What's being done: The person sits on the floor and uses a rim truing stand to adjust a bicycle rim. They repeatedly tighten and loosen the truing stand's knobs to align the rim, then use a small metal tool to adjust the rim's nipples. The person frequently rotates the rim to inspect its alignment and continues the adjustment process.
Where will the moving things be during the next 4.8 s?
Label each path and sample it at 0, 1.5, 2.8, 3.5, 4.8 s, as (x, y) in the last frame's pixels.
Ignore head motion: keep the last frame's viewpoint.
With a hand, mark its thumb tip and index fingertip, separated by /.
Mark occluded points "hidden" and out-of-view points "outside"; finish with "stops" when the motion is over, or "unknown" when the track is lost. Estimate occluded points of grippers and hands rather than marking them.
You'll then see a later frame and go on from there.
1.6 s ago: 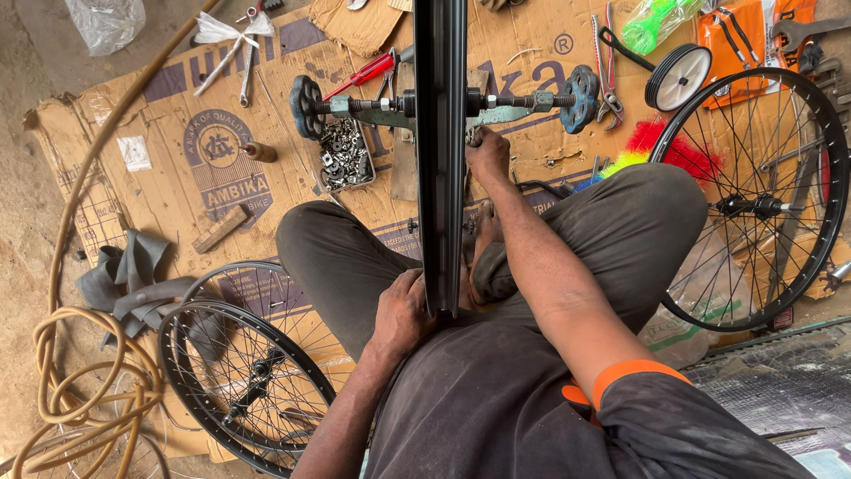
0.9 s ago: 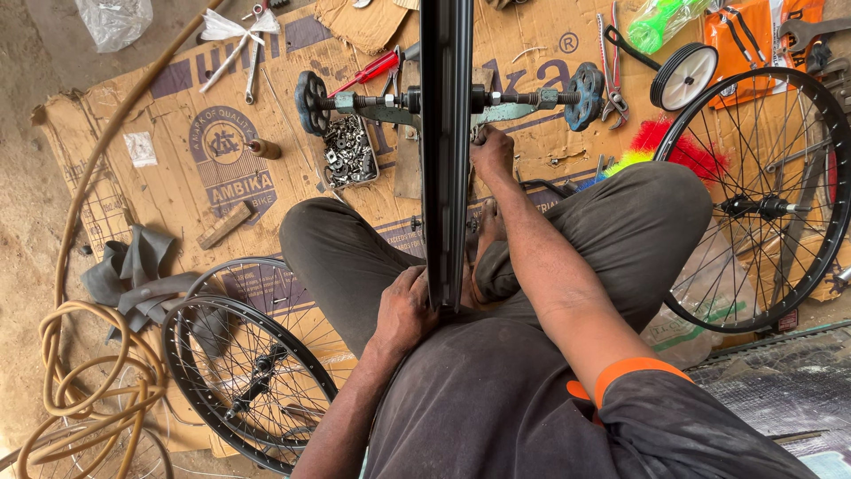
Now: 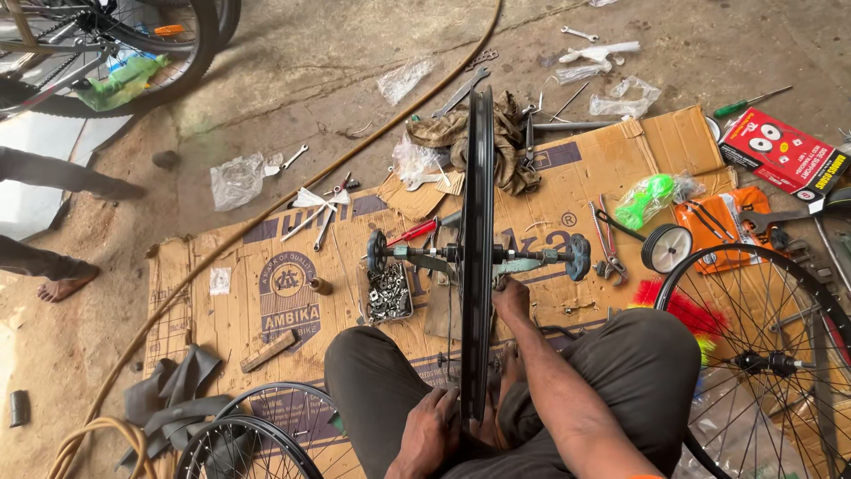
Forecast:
black spoked bicycle wheel rim: (477, 253) (463, 269) (456, 267) (463, 264) (485, 276)
small round metal spoke key: (500, 282) (493, 280) (492, 281) (482, 322) hidden
left hand: (456, 420)/(456, 391) (455, 413)/(454, 384) (437, 364)/(441, 367) (446, 371)/(464, 354) (482, 286)/(464, 247)
right hand: (489, 291)/(501, 295) (483, 288)/(494, 291) (485, 291)/(491, 290) (484, 324)/(483, 311) (490, 298)/(470, 253)

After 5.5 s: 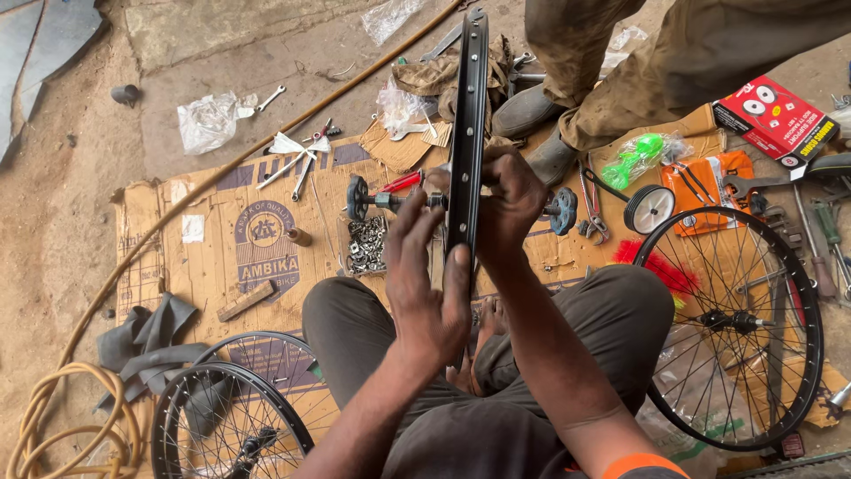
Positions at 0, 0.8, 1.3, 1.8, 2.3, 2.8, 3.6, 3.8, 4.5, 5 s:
left hand: (456, 242)/(436, 208) (451, 196)/(433, 156) (427, 194)/(436, 167) (452, 204)/(441, 169) (454, 239)/(432, 202) (448, 231)/(443, 200) (435, 222)/(431, 199) (433, 225)/(430, 199) (457, 214)/(437, 197) (461, 228)/(443, 208)
right hand: (447, 179)/(464, 183) (467, 204)/(453, 188) (453, 204)/(465, 189) (477, 220)/(461, 198) (435, 171)/(425, 163) (483, 203)/(492, 189) (452, 222)/(455, 184) (444, 208)/(460, 198) (465, 199)/(448, 177) (450, 211)/(466, 206)

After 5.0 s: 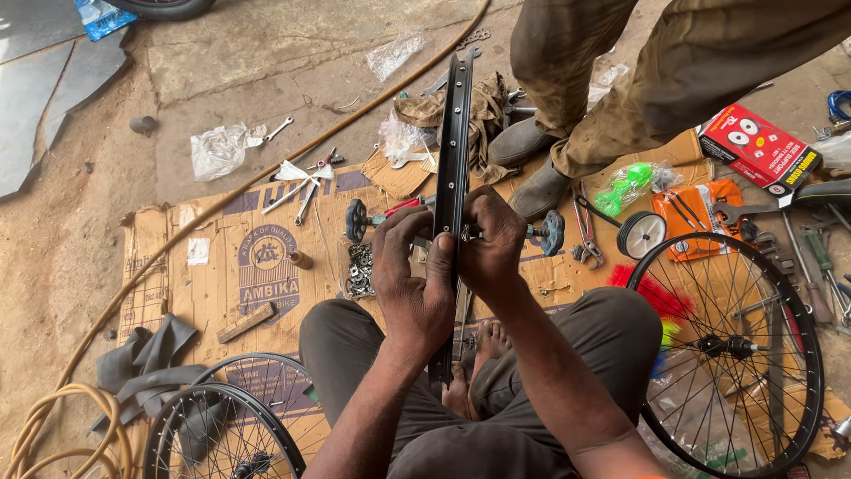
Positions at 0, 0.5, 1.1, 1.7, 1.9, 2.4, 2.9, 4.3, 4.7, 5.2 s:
black spoked bicycle wheel rim: (449, 218) (447, 216) (449, 208) (454, 201) (458, 194) (443, 214) stops
small round metal spoke key: (469, 232) (471, 233) (472, 235) (474, 228) (548, 184) (524, 204) (498, 222) (491, 239) (491, 252) (476, 322)
left hand: (446, 234)/(431, 216) (443, 232)/(428, 213) (421, 241)/(421, 219) (459, 70)/(462, 68) (454, 132)/(451, 108) (422, 285)/(418, 287) (426, 260)/(425, 259) stops
right hand: (438, 221)/(453, 217) (457, 225)/(445, 203) (430, 231)/(451, 217) (466, 249)/(475, 238) (541, 205)/(546, 195) (521, 211)/(527, 206) (491, 234)/(498, 228) (494, 235)/(491, 231) (491, 252)/(488, 245) (475, 328)/(469, 317)

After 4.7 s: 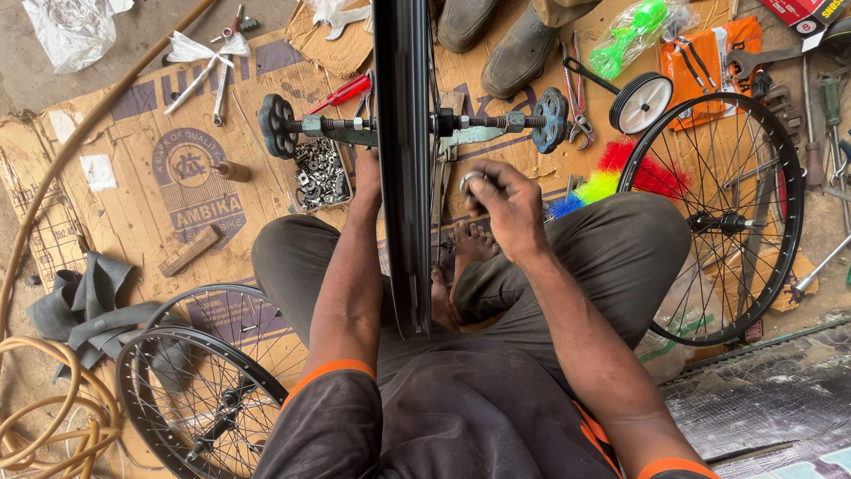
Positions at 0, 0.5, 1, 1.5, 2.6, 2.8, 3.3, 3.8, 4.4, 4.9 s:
small round metal spoke key: (473, 184) (459, 278) (451, 286) (444, 290) (444, 288) (445, 291) (443, 292) (444, 288) (444, 288) (462, 280)
right hand: (473, 186)/(469, 170) (457, 286)/(449, 272) (452, 305)/(444, 299) (446, 311)/(439, 304) (445, 313)/(444, 304) (443, 322)/(444, 308) (437, 342)/(448, 315) (434, 326)/(448, 308) (432, 328)/(454, 312) (433, 312)/(446, 303)

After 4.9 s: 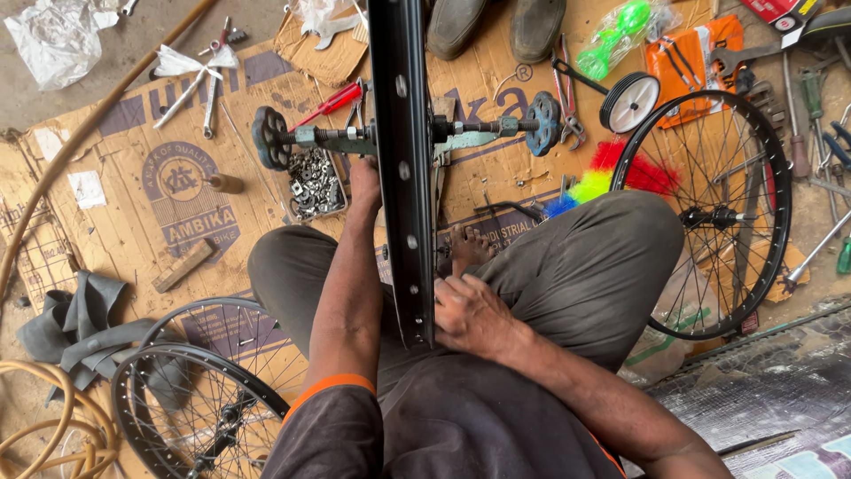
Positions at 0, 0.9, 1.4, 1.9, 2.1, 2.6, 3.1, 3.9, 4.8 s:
black spoked bicycle wheel rim: (403, 146) (383, 141) (401, 124) (399, 125) (403, 122) (415, 128) (418, 138) (403, 125) (426, 124)
small round metal spoke key: (457, 294) (497, 275) (503, 275) (434, 271) (435, 242) hidden hidden hidden hidden
left hand: (381, 166)/(382, 166) (388, 181)/(392, 185) (409, 308)/(424, 297) (402, 348)/(392, 302) (394, 332)/(357, 278) (357, 335)/(352, 269) (362, 352)/(355, 300) (402, 358)/(386, 323) (419, 367)/(406, 339)
right hand: (429, 327)/(441, 316) (501, 286)/(500, 262) (513, 282)/(506, 257) (425, 278)/(432, 262) (428, 245)/(419, 221) (408, 285)/(413, 224) (418, 283)/(423, 265) (414, 319)/(407, 279) (409, 292)/(406, 237)

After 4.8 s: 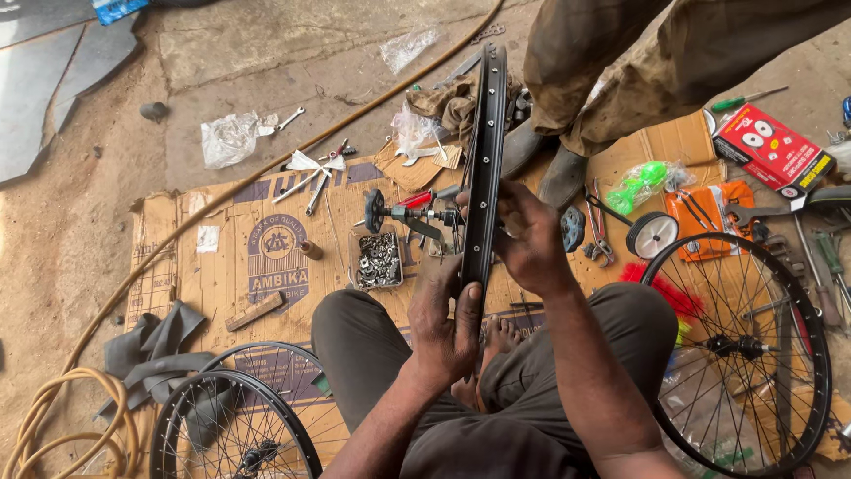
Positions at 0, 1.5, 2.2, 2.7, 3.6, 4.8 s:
small round metal spoke key: hidden (545, 184) hidden hidden hidden (552, 229)
left hand: (471, 282)/(465, 256) (469, 241)/(465, 224) (471, 224)/(459, 196) (454, 225)/(458, 200) (478, 236)/(463, 211) (493, 143)/(476, 123)
right hand: (473, 221)/(476, 188) (542, 205)/(545, 196) (487, 227)/(471, 215) (481, 257)/(465, 214) (486, 257)/(482, 227) (561, 230)/(556, 227)

